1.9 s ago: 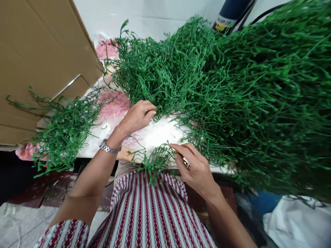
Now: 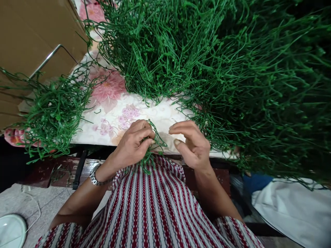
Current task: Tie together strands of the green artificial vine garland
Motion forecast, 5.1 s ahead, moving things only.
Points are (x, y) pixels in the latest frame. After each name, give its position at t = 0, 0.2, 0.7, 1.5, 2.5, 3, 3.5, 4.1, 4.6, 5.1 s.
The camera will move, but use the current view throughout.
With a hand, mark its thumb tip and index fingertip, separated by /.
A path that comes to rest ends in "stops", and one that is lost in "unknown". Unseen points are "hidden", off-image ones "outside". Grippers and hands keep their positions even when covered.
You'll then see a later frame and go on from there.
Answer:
small bunch of green artificial vine strands: (151, 148) (151, 146) (152, 147) (146, 153) (147, 145) (147, 146) (150, 142) (155, 155) (160, 154) (152, 149)
left hand: (153, 138)/(156, 141) (153, 138)/(154, 140) (154, 139)/(157, 139) (153, 145)/(151, 146) (148, 136)/(151, 137) (149, 139)/(152, 138) (147, 140)/(149, 141) (144, 153)/(139, 162) (157, 156)/(149, 160) unknown
right hand: (173, 140)/(168, 131) (165, 146)/(160, 139) (162, 141)/(162, 138) (156, 147)/(148, 136) (152, 140)/(149, 132) (151, 140)/(147, 131) (154, 140)/(148, 134) (158, 156)/(163, 162) (162, 155)/(170, 160) (183, 138)/(183, 148)

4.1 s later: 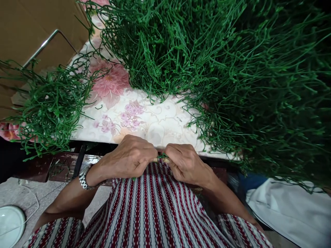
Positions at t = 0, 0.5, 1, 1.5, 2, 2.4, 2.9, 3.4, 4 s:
small bunch of green artificial vine strands: (161, 156) (166, 155) (158, 150) (150, 145) (162, 140) (155, 142) (144, 143) (151, 148) (153, 142)
left hand: (149, 155)/(145, 163) (163, 158)/(155, 162) unknown
right hand: (164, 158)/(169, 164) (169, 157)/(177, 163) (193, 141)/(191, 151) (181, 145)/(185, 143) (177, 126)/(176, 121) (163, 146)/(160, 138) (171, 166)/(165, 156) (160, 136)/(157, 130) (159, 144)/(161, 147)

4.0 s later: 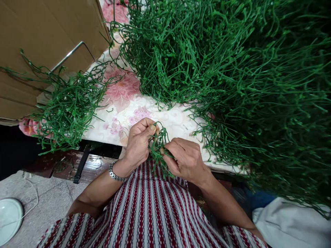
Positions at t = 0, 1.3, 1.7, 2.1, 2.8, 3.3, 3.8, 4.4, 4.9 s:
small bunch of green artificial vine strands: (159, 148) (159, 154) (159, 155) (162, 155) (163, 158) (164, 159) (163, 160) (163, 163) (161, 162)
left hand: (160, 124)/(155, 128) (159, 135)/(153, 132) (161, 136)/(154, 134) (160, 141)/(161, 127) (161, 151)/(168, 151) (161, 150)/(166, 154) (161, 154)/(165, 156) (154, 164)/(155, 172) (152, 160)/(154, 170)
right hand: (165, 151)/(166, 154) (163, 154)/(165, 160) (163, 160)/(164, 164) (169, 156)/(166, 157) (162, 159)/(161, 146) (164, 157)/(165, 157) (165, 158)/(164, 154) (166, 168)/(174, 173) (165, 167)/(168, 172)

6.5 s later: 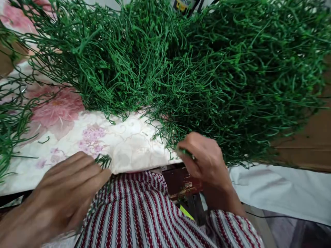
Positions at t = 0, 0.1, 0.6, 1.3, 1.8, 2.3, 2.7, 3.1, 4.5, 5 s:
small bunch of green artificial vine strands: (103, 165) (103, 178) (55, 195) (95, 171) (99, 168) (100, 162) (102, 166) (103, 170) (116, 177) (114, 187)
left hand: (90, 184)/(112, 175) (98, 179)/(121, 170) (42, 188)/(58, 184) (58, 177)/(66, 158) (90, 162)/(95, 160) (93, 158)/(99, 155) (100, 154)/(102, 157) (99, 164)/(104, 165) (111, 173)/(106, 185) (101, 195)/(92, 213)
right hand: (176, 151)/(176, 153) (175, 136)/(175, 131) (177, 135)/(177, 119) (117, 164)/(117, 158) (118, 158)/(110, 153) (123, 151)/(112, 150) (103, 163)/(101, 152) (108, 167)/(105, 161) (107, 186)/(107, 168) (120, 207)/(141, 199)

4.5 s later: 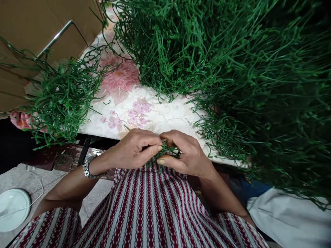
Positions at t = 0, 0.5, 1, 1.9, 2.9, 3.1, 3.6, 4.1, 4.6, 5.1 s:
small bunch of green artificial vine strands: (165, 152) (161, 159) (162, 146) (164, 167) (170, 169) (170, 171) (171, 166) (168, 168) (172, 149) (170, 152)
left hand: (162, 147)/(155, 155) (150, 161)/(141, 171) (161, 129)/(167, 131) (163, 152)/(154, 158) (170, 161)/(164, 167) (166, 161)/(162, 166) (170, 150)/(159, 159) (168, 163)/(154, 168) (177, 134)/(170, 142) (170, 133)/(171, 137)
right hand: (159, 156)/(159, 141) (166, 178)/(185, 181) (194, 142)/(186, 132) (164, 157)/(172, 162) (173, 161)/(174, 163) (176, 161)/(173, 164) (165, 159)/(172, 154) (180, 168)/(179, 170) (166, 144)/(169, 136) (170, 149)/(169, 151)

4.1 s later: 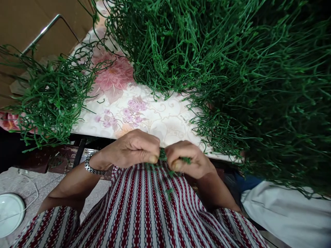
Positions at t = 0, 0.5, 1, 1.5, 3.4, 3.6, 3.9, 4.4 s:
small bunch of green artificial vine strands: (163, 165) (167, 146) (165, 149) (158, 153) (168, 120) (164, 117) (170, 132) (173, 133)
left hand: (164, 160)/(149, 166) (172, 132)/(166, 140) (165, 131)/(166, 135) (153, 120)/(152, 128) (89, 94)/(92, 83) (145, 128)/(162, 111) (167, 125)/(176, 126) (166, 129)/(172, 130)
right hand: (176, 165)/(174, 167) (162, 141)/(165, 134) (166, 147)/(165, 149) (182, 150)/(182, 155) (182, 128)/(185, 132) (174, 126)/(178, 129) (175, 129)/(176, 134) (186, 131)/(182, 125)

